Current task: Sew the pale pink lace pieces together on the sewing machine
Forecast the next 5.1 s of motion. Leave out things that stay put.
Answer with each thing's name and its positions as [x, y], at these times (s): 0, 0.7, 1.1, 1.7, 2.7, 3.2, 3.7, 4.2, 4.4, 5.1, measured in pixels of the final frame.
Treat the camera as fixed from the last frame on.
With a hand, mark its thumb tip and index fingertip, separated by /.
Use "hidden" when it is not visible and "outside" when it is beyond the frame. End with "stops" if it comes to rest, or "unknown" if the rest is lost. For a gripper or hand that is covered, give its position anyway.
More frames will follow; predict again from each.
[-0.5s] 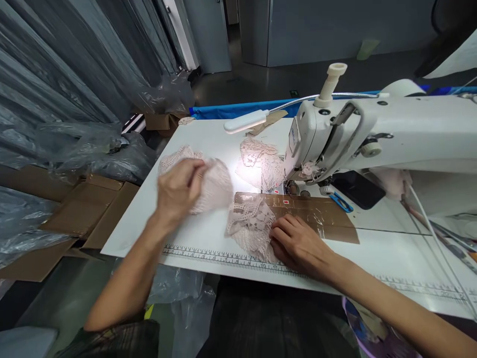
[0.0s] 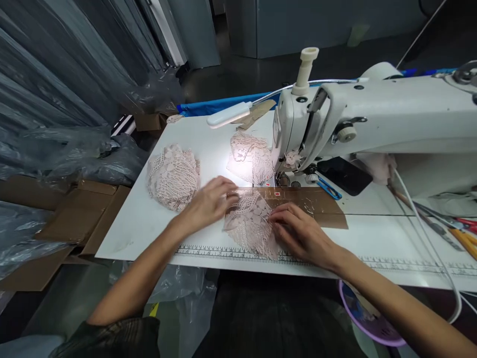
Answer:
pale pink lace piece: [252, 223] [254, 225] [264, 216] [255, 208] [260, 205] [252, 197] [251, 192] stops
pale pink lace piece: [250, 158] [250, 158] [250, 158] [253, 140] [259, 145] stops
left hand: [234, 198]/[235, 194] [254, 202]/[259, 194] [264, 209]/[268, 199] [266, 161]/[264, 164] [266, 196]/[270, 188] [268, 204]/[270, 204] [267, 205]/[272, 206] [269, 206]/[271, 207] [268, 206]/[273, 207] [268, 205]/[274, 204]
right hand: [279, 228]/[271, 222] [273, 220]/[264, 217] [266, 215]/[275, 224] unknown

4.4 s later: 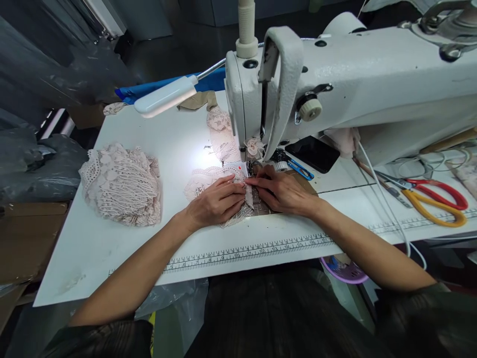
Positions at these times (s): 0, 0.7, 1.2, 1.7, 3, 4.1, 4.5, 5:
left hand: [242, 202]/[247, 203] [242, 201]/[248, 199] [242, 199]/[245, 190] [242, 197]/[245, 184] [246, 192]/[250, 179] stops
right hand: [259, 190]/[246, 182] [265, 195]/[248, 193] [261, 198]/[247, 195] stops

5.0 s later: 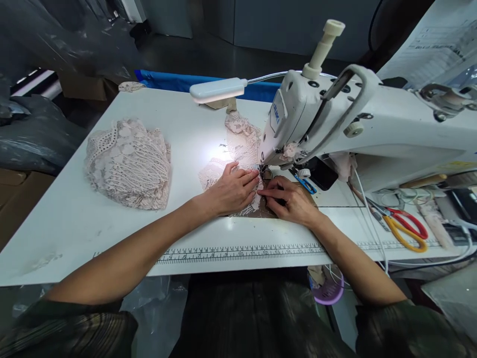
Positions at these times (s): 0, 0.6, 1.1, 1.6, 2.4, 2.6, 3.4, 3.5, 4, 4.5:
left hand: [255, 193]/[260, 183] [254, 194]/[260, 184] [254, 194]/[261, 183] [257, 203]/[259, 187] [253, 196]/[259, 188] stops
right hand: [269, 200]/[256, 196] [268, 200]/[256, 196] [268, 200]/[257, 196] [268, 204]/[257, 202] [278, 188]/[268, 181] [275, 192]/[265, 185] [271, 197]/[260, 192] stops

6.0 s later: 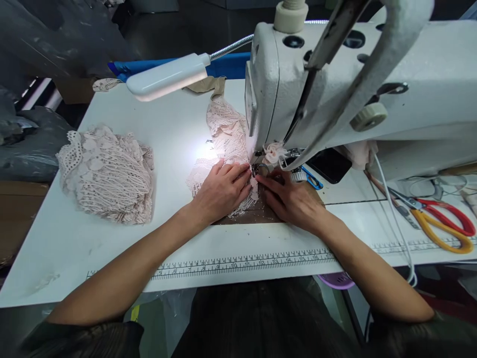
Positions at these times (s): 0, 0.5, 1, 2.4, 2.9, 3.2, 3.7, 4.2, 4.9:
pale pink lace piece: [225, 177] [226, 178] [229, 178] [227, 174] [222, 168] [221, 165] [221, 163] [222, 159] [220, 158]
left hand: [250, 187]/[252, 178] [249, 200]/[254, 197] [251, 188]/[251, 189] [252, 206]/[256, 203] [253, 205]/[254, 200] [251, 202]/[254, 194] [250, 199]/[252, 188] [249, 197]/[248, 184] [250, 196]/[249, 176]
right hand: [267, 192]/[258, 178] [277, 185]/[269, 180] [276, 183]/[266, 181] [267, 196]/[253, 185] [266, 196]/[253, 187] [265, 194]/[252, 182] [265, 193]/[254, 181] [267, 193]/[255, 182] [280, 171]/[277, 179]

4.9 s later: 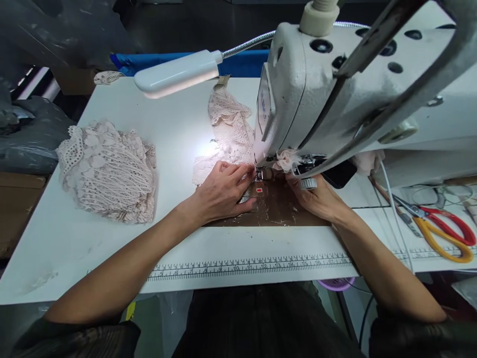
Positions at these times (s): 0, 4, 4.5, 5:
pale pink lace piece: [109, 172] [111, 182] [230, 245] [229, 226]
left hand: [255, 199]/[253, 178] [65, 191]/[79, 197] [222, 238]/[225, 227] [221, 212]/[228, 205]

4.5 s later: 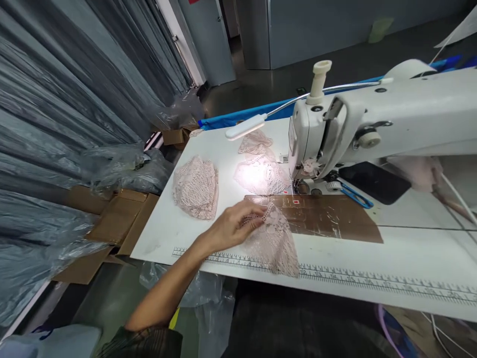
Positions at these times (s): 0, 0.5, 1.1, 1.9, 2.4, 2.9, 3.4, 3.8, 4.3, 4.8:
pale pink lace piece: [264, 176] [264, 176] [264, 176] [269, 173] [251, 171] [251, 169] [265, 170] stops
pale pink lace piece: [271, 240] [270, 224] [279, 235] [271, 220] [267, 223] [267, 223] [272, 222] [276, 215] [280, 221] [278, 223]
left hand: [265, 227]/[267, 221] [264, 208]/[270, 204] [273, 205]/[272, 205] [267, 180]/[261, 175] [279, 183]/[271, 178] [278, 181]/[275, 175] [292, 207]/[299, 208] [280, 198]/[278, 197] [285, 205]/[289, 204] [287, 197]/[280, 200]

